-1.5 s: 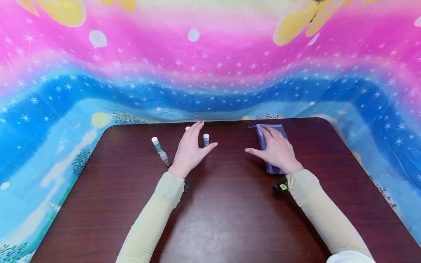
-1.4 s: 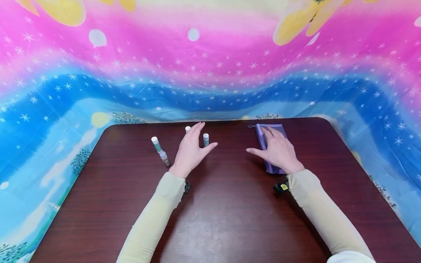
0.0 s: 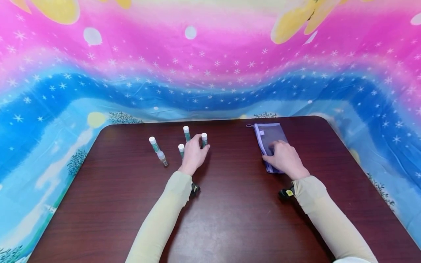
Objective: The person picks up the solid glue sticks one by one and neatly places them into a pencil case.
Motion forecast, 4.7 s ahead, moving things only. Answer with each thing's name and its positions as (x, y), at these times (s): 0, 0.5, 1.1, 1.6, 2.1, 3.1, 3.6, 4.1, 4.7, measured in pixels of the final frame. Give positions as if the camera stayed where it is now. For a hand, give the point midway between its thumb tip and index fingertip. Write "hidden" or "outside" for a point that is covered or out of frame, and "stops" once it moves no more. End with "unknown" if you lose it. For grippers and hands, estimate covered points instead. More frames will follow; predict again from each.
purple mesh pencil case: (273, 145) (273, 146) (273, 144) (270, 143) (267, 143) (257, 143) (251, 143) (247, 144) (248, 145)
green and white glue stick: (205, 140) (206, 141) (210, 142) (214, 143) (216, 145) (220, 146) (220, 145) (224, 145) (229, 145)
left hand: (208, 139) (209, 141) (212, 142) (217, 142) (219, 143) (222, 143) (223, 143) (226, 142) (232, 142)
right hand: (269, 151) (271, 155) (273, 151) (272, 149) (272, 148) (261, 147) (254, 147) (251, 149) (251, 149)

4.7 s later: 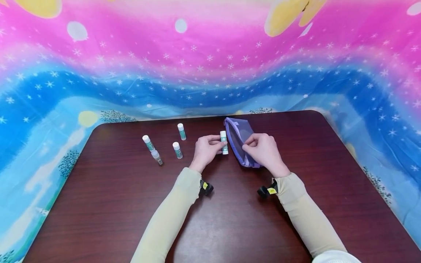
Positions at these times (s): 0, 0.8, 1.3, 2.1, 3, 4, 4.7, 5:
left hand: (227, 139) (231, 135) (232, 134) (228, 134) (224, 132) (211, 131) (195, 132) (186, 132)

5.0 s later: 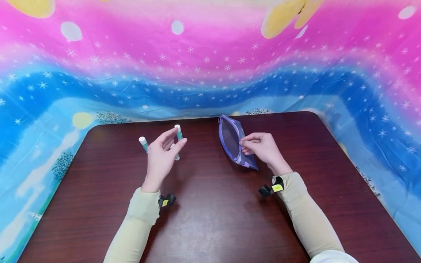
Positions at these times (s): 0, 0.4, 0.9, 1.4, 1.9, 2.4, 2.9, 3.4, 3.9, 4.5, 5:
green and white glue stick: (176, 153) (176, 153) (176, 153) (175, 152) (177, 153) (177, 152) (177, 152) (177, 150) (181, 148) (188, 147) (194, 145)
left hand: (183, 134) (178, 136) (178, 140) (178, 144) (180, 149) (180, 152) (180, 153) (180, 151) (185, 149) (192, 147) (198, 145)

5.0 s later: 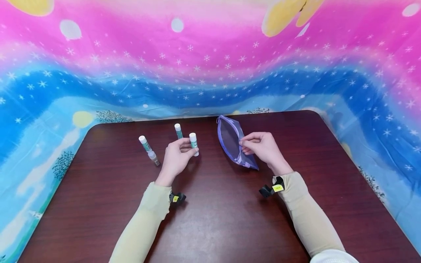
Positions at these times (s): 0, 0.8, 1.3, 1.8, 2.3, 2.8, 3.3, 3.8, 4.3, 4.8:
green and white glue stick: (194, 145) (205, 143) (209, 139) (211, 136) (215, 134) (219, 134) (221, 135) (223, 136) (235, 138) hidden
left hand: (198, 144) (209, 142) (213, 138) (216, 136) (219, 133) (223, 134) (225, 134) (224, 135) (223, 135) (220, 135)

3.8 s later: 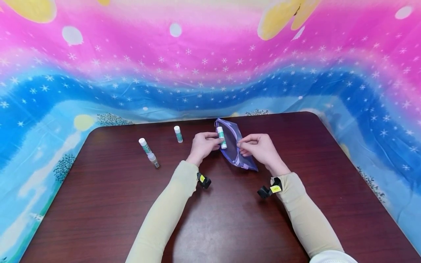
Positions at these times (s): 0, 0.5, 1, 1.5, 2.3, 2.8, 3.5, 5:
green and white glue stick: (222, 137) (234, 139) hidden hidden hidden hidden hidden hidden
left hand: (223, 136) (222, 136) (219, 136) (214, 136) (204, 134) (196, 132) (184, 124) (179, 127)

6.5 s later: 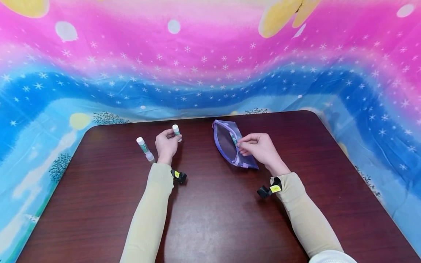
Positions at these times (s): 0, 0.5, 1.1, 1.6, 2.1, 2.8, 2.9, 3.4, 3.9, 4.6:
green and white glue stick: (177, 133) (178, 133) (179, 132) (182, 132) (182, 131) (187, 132) (189, 132) (196, 134) (201, 135) (207, 136)
left hand: (180, 132) (180, 131) (182, 131) (184, 131) (184, 129) (190, 130) (191, 130) (198, 131) (203, 132) (209, 134)

